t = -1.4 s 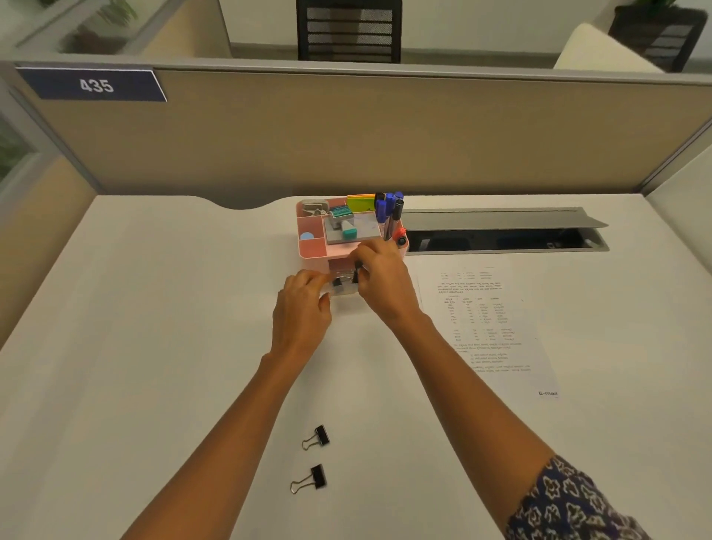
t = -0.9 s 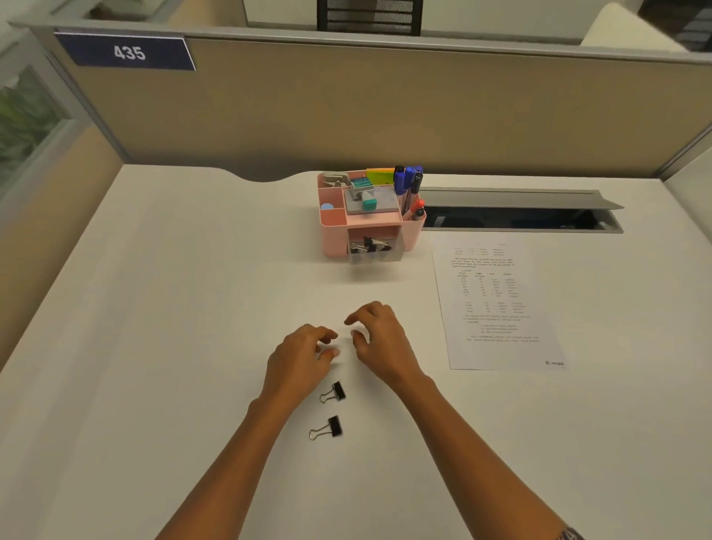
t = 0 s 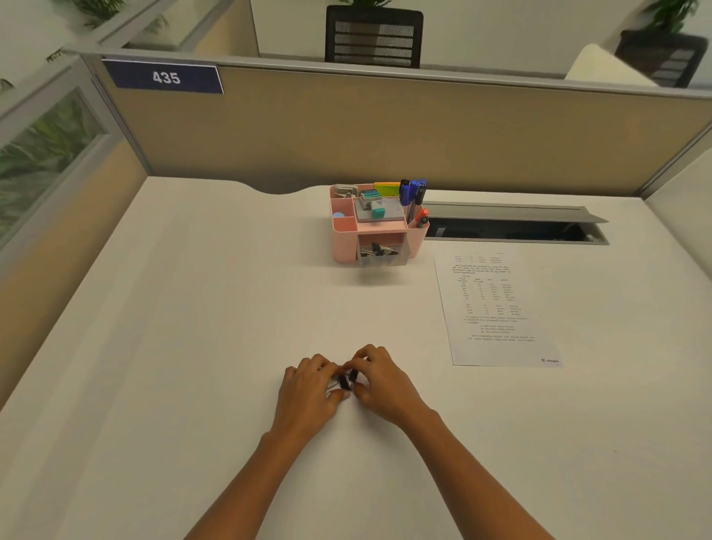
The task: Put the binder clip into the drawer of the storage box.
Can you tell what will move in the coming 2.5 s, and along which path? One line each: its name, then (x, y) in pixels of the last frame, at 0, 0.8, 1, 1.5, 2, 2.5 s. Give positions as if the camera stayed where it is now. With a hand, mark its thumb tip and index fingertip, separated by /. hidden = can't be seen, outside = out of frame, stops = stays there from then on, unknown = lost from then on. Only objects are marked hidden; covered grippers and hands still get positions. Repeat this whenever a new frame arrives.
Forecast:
black binder clip: (353, 375) (401, 264) (405, 243) hidden hidden hidden
black binder clip: (343, 383) (385, 249) (382, 236) hidden hidden hidden
left hand: (349, 388)/(341, 373) (390, 254)/(380, 235) (388, 240)/(379, 222) (371, 267)/(350, 243) (361, 252)/(329, 225) (362, 236)/(334, 210)
right hand: (354, 380)/(345, 364) (392, 259)/(397, 249) (396, 240)/(402, 226) (414, 246)/(417, 239) (393, 259)/(394, 253) (385, 245)/(386, 238)

